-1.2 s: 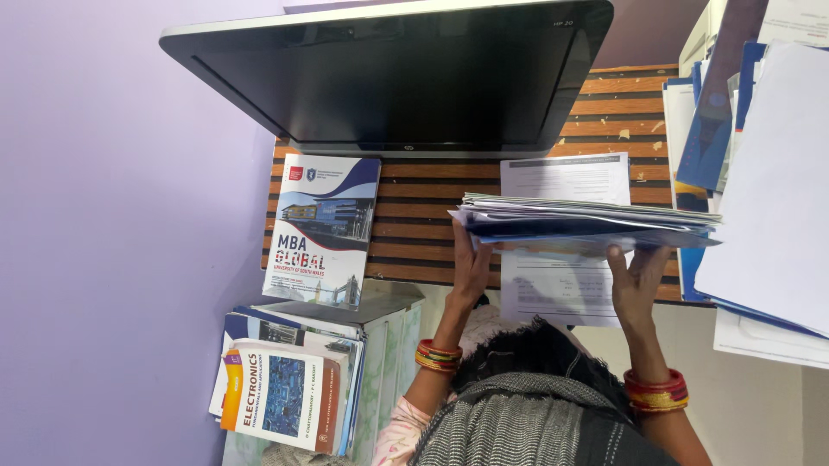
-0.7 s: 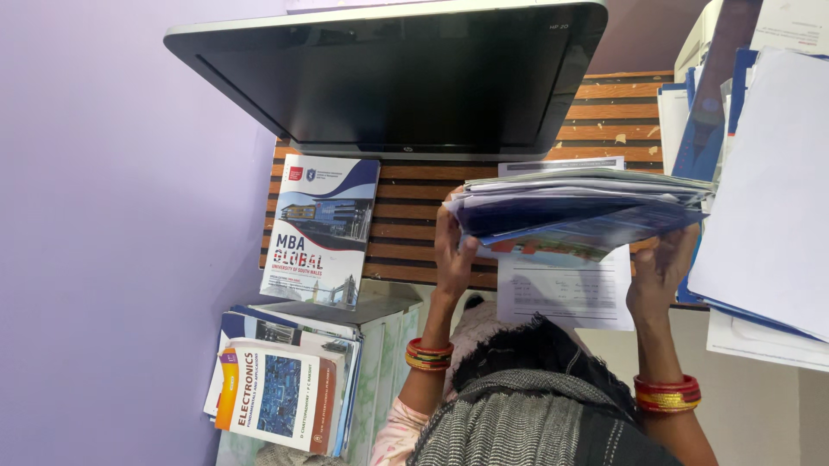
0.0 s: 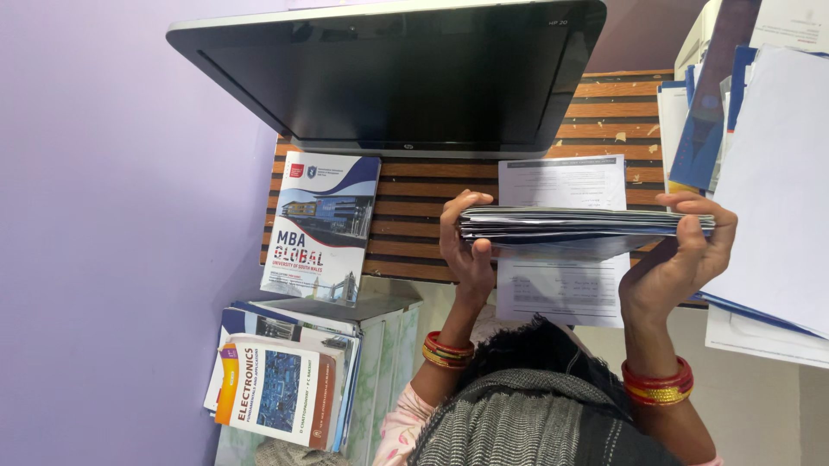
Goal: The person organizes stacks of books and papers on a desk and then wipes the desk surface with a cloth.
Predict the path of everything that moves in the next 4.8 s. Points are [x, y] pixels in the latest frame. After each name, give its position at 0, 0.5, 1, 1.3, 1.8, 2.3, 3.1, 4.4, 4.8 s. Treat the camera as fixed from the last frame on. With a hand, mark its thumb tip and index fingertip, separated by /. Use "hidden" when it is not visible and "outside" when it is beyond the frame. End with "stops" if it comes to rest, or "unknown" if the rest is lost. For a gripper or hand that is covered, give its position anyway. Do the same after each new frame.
stack of brochures and papers: [586, 229] [595, 230] [587, 232] [594, 234] [545, 210] [519, 240] [514, 292] [586, 246] [587, 245]
left hand: [481, 246]/[477, 198] [488, 217]/[495, 207] [485, 216]/[488, 208] [481, 200]/[480, 207] [392, 186]/[400, 162] [441, 219]/[458, 197] [472, 237]/[492, 220] [543, 245]/[532, 226] [547, 256]/[530, 231]
right hand: [686, 219]/[685, 213] [726, 227]/[703, 211] [691, 216]/[688, 214] [701, 228]/[694, 203] [613, 223]/[623, 217] [517, 235]/[525, 225] [574, 258]/[581, 241] [635, 274]/[653, 270] [635, 271]/[652, 269]

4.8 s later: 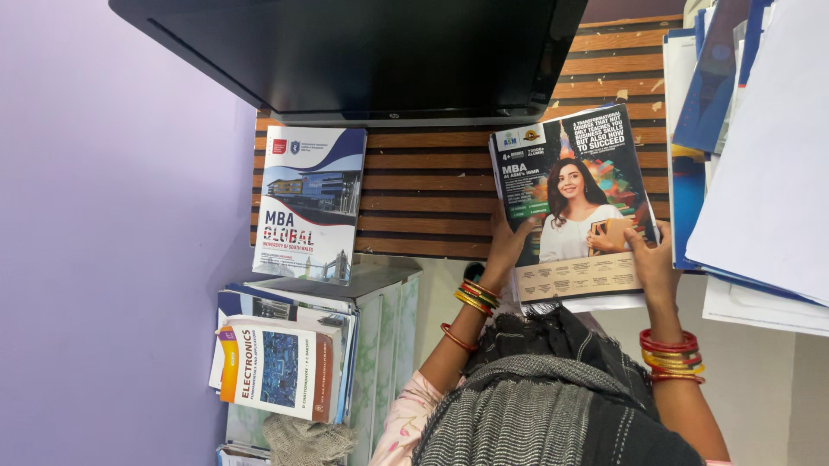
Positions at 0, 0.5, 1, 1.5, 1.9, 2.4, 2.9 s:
stack of brochures and papers: [575, 207] [588, 207] [605, 219] [619, 199] [610, 215] [645, 226] [645, 226]
left hand: [534, 221]/[516, 196] [544, 213]/[519, 184] [559, 206]/[542, 182] [520, 256]/[505, 242] [525, 267]/[537, 268] [646, 235]/[654, 216] [704, 270]/[699, 251]
right hand: [627, 231]/[645, 227] [633, 241]/[663, 226] [642, 261]/[670, 247] [695, 304]/[688, 298] [681, 300]/[654, 280] outside outside

